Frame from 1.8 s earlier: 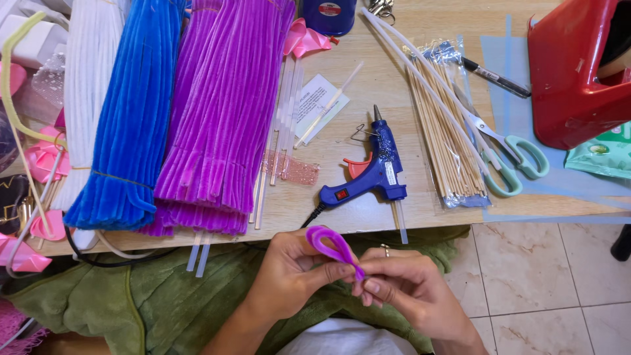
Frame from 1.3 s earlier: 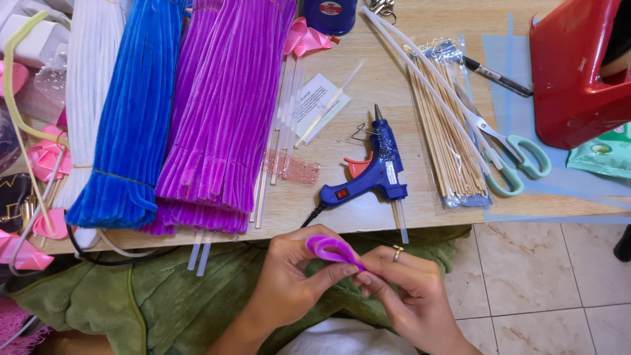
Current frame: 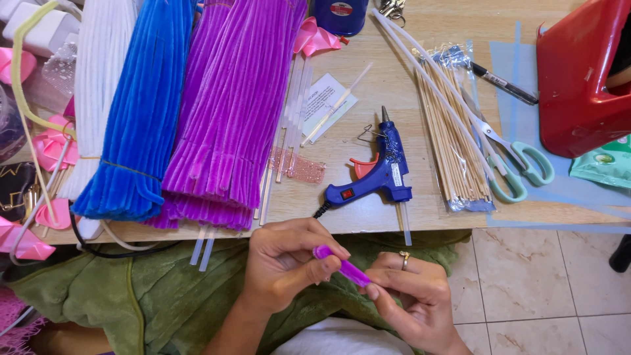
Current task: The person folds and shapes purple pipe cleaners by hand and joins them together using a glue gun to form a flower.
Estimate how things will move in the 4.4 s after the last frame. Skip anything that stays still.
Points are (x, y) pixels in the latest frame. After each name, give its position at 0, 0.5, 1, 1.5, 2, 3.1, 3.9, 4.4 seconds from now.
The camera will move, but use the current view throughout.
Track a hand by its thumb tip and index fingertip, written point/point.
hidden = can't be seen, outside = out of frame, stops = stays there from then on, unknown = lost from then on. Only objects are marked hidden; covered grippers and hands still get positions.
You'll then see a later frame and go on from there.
folded purple pipe cleaner piece: (341, 265) (342, 266) (344, 263) (355, 297) (356, 253) (355, 257) stops
left hand: (338, 257)/(345, 253) (336, 254)/(342, 245) (331, 246)/(340, 238) (339, 256)/(346, 269) (343, 249)/(352, 238) (323, 289)/(335, 275) (317, 277)/(324, 270) (335, 281)/(336, 277)
right hand: (367, 284)/(361, 288) (368, 283)/(360, 286) (352, 287)/(337, 279) (367, 320)/(341, 324) (355, 279)/(345, 288) (360, 267)/(350, 273) (355, 274)/(346, 277) (355, 272)/(345, 277)

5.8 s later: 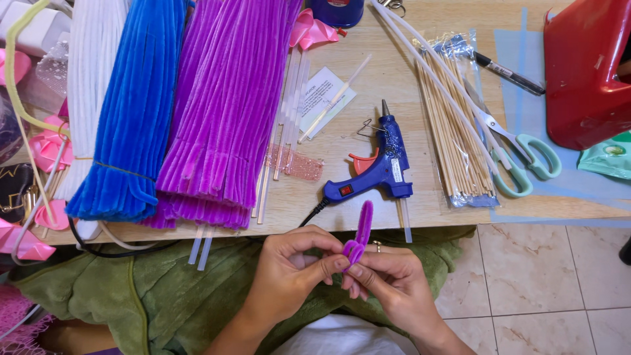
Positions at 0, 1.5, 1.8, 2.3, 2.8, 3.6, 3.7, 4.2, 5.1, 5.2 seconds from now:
folded purple pipe cleaner piece: (359, 240) (351, 242) (356, 266) (342, 262) (334, 263) (330, 276) (330, 275) (332, 280) (338, 310) (335, 308)
left hand: (346, 261)/(345, 255) (351, 253)/(348, 239) (356, 294)/(361, 276) (359, 297)/(361, 289) (356, 284)/(359, 263) (335, 284)/(342, 270) (336, 282)/(340, 270) (348, 280)/(342, 266) (339, 297)/(356, 298) (340, 298)/(353, 295)
right hand: (349, 265)/(342, 284) (355, 264)/(347, 262) (356, 295)/(349, 303) (349, 295)/(343, 308) (362, 271)/(344, 257) (373, 262)/(355, 253) (374, 259)/(357, 249) (382, 258)/(367, 245) (361, 278)/(342, 287) (359, 281)/(344, 286)

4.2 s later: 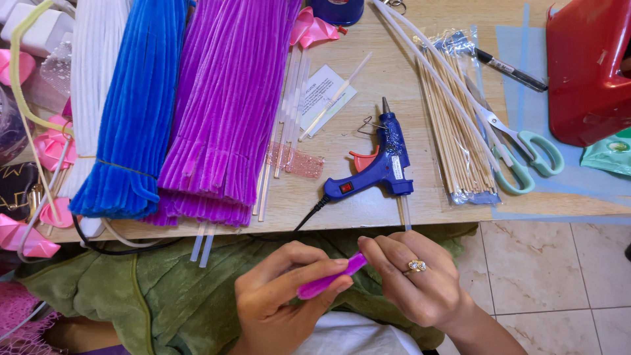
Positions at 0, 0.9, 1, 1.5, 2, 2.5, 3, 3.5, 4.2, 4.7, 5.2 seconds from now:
folded purple pipe cleaner piece: (332, 277) (338, 306) (336, 304) (328, 257) (336, 251) (344, 241) (347, 254) (350, 252) (355, 256) (349, 249) (335, 231)
left hand: (348, 277)/(342, 263) (339, 293)/(356, 295) (340, 294)/(352, 292) (329, 260)/(340, 253) (328, 258)/(345, 252) (337, 250)/(349, 246) (341, 265)/(347, 268) (345, 260)/(346, 270) (351, 257)/(355, 262) (365, 270)/(350, 231) (346, 248)/(339, 220)
right hand: (382, 255)/(367, 242) (361, 275)/(342, 284) (359, 278)/(345, 283) (371, 242)/(353, 230) (375, 244)/(356, 227) (377, 234)/(358, 224) (381, 239)/(353, 241) (377, 240)/(358, 232) (372, 242)/(354, 239) (364, 240)/(360, 226) (349, 243)/(341, 228)

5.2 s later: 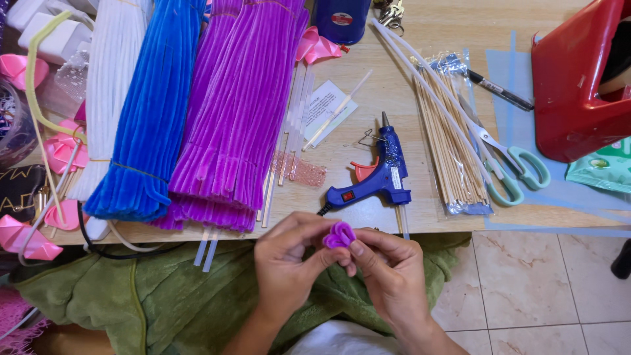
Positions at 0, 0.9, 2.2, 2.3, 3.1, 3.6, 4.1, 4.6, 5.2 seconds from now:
folded purple pipe cleaner piece: (339, 236) (337, 230) (336, 237) (334, 232) (347, 251) (358, 250) (350, 249) (350, 250) (345, 245)
left hand: (351, 252)/(345, 224) (337, 239)/(342, 236) (344, 251)/(349, 238) (343, 240)/(345, 235) (353, 262)/(349, 268) (366, 274)/(359, 251) (342, 256)/(345, 246) (344, 261)/(349, 248) (341, 254)/(351, 247)
right hand: (352, 248)/(344, 234) (342, 244)/(339, 231) (343, 255)/(342, 253) (343, 251)/(339, 245) (349, 267)/(333, 279) (356, 265)/(353, 281) (346, 264)/(338, 265) (357, 258)/(355, 242) (353, 254)/(354, 239)

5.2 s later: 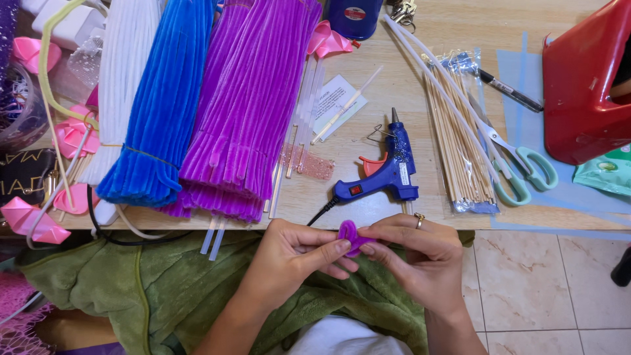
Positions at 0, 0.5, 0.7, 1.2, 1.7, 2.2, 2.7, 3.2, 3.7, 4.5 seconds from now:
folded purple pipe cleaner piece: (353, 239) (358, 242) (362, 247) (399, 236) (459, 201) (421, 190) (399, 199) stops
blue hot glue gun: (393, 172) (393, 172) (393, 172) (393, 172) (378, 162) (347, 226) (340, 242) (326, 236) stops
left hand: (348, 247)/(358, 241) (356, 256)/(357, 257) (360, 264)/(364, 257) (398, 250)/(394, 223) (352, 192)/(360, 154) (361, 251)/(339, 231) (359, 268)/(333, 240) (333, 251)/(319, 251) (331, 249)/(306, 257) (332, 247)/(307, 260)
right hand: (361, 247)/(363, 232) (363, 249)/(361, 223) (364, 256)/(356, 229) (407, 235)/(410, 226) (473, 199)/(477, 192) (433, 184)/(431, 179) (410, 192)/(400, 185) (407, 194)/(400, 194) (406, 190)/(396, 189) (409, 188)/(393, 185)

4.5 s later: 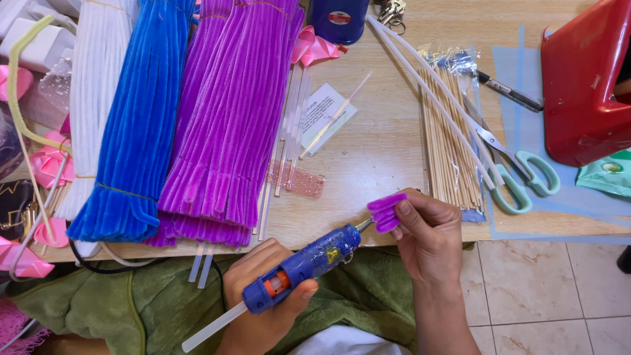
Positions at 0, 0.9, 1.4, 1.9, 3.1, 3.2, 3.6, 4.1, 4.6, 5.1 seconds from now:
folded purple pipe cleaner piece: (385, 212) (428, 208) (420, 228) (376, 261) (364, 297) (364, 297) (360, 300) (351, 302) (348, 301) (354, 286)
blue hot glue gun: (309, 264) (313, 253) (366, 203) stops
left hand: (314, 280)/(292, 288) (327, 271)/(310, 268) (358, 237)/(355, 198) (361, 263)/(365, 254) (357, 298)/(372, 307) (356, 299)/(370, 307) (352, 301)/(362, 308) (337, 301)/(344, 306) (338, 300)/(330, 296) (350, 303)/(341, 307)
right hand: (399, 203)/(383, 199) (443, 204)/(444, 191) (433, 222)/(432, 212) (382, 251)/(378, 245) (370, 296)/(365, 282) (369, 298)/(366, 285) (364, 309)/(361, 286) (342, 324)/(337, 307) (341, 308)/(335, 298) (346, 294)/(342, 290)

